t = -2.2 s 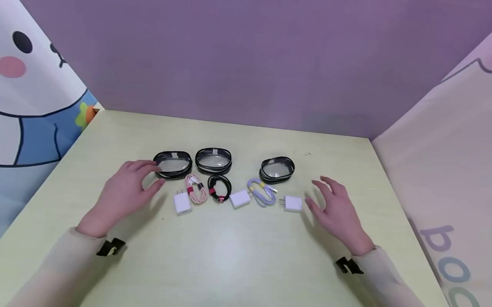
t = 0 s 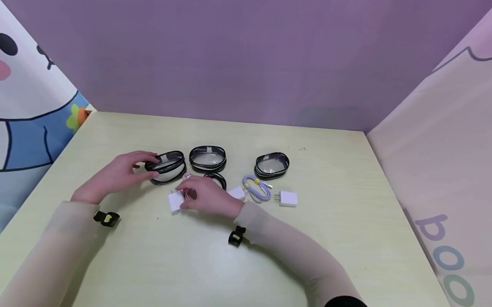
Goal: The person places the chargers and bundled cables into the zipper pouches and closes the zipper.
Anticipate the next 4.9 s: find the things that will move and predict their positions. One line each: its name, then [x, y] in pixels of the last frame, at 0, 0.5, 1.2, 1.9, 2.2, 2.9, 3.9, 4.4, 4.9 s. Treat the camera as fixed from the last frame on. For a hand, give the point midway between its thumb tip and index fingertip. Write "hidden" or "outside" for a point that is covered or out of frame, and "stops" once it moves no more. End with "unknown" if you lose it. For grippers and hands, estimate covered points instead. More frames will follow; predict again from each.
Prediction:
white charger: [176, 201] [176, 201] [174, 202] [176, 177] [174, 173] stops
bundled pink cable: [188, 181] [188, 181] [188, 181] [188, 181] [188, 181] [188, 181] [190, 194] [192, 193] [184, 178]
right hand: [176, 199] [176, 204] [173, 203] [175, 178] [173, 172] [178, 171] [187, 178] [190, 175] [193, 166]

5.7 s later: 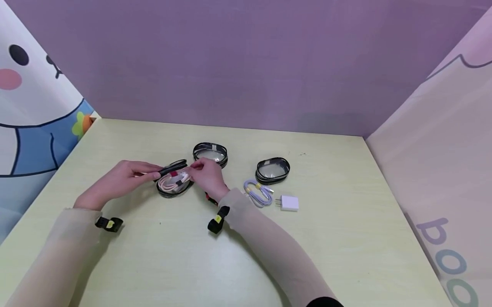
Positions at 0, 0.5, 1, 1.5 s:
left hand: [159, 173] [162, 178] [164, 183] [166, 191]
right hand: [186, 169] [190, 168] [192, 169] [205, 168]

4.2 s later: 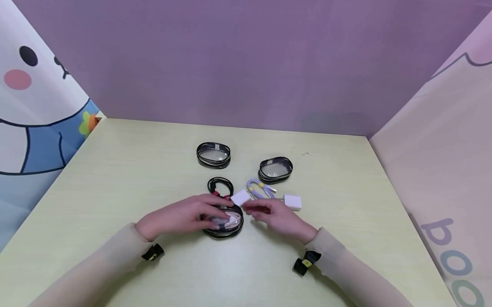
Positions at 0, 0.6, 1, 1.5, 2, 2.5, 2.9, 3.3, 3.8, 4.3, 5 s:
clear zipper pouch with black trim: [224, 221] [232, 221] stops
bundled pink cable: [227, 220] [235, 221] stops
left hand: [221, 224] [230, 225] stops

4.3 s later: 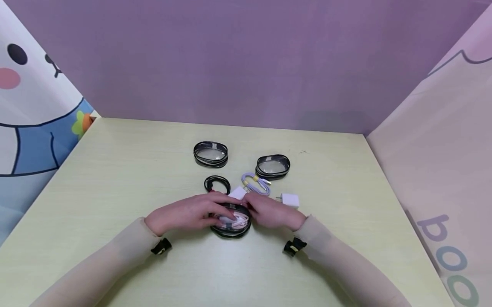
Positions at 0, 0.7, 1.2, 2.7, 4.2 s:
right hand: [243, 209] [244, 207] [246, 207] [254, 232] [249, 212]

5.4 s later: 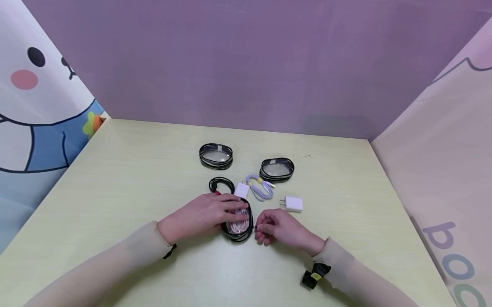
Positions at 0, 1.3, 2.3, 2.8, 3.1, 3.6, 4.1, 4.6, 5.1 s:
clear zipper pouch with black trim: [238, 221] [243, 224] [244, 221] [243, 221] [242, 220] [241, 220] [225, 224] [194, 211] [175, 185]
bundled pink cable: [238, 222] [246, 223] [246, 220] [245, 220] [245, 219] [244, 219] [227, 223] [195, 210] [176, 184]
left hand: [235, 221] [234, 223] [234, 221] [234, 219] [235, 218] [233, 218] [220, 234] [189, 217] [171, 188]
right hand: [256, 230] [259, 216] [266, 222] [265, 231] [259, 235] [259, 234] [264, 226] [267, 215] [259, 201]

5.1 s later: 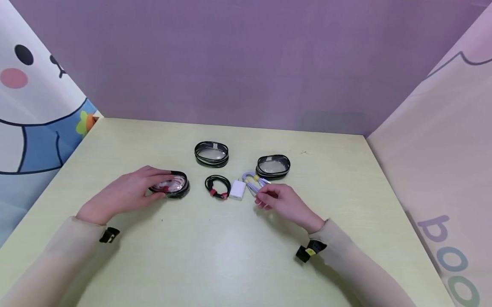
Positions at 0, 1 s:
bundled pink cable: [171, 183] [167, 174]
left hand: [166, 187] [198, 153]
right hand: [256, 199] [236, 188]

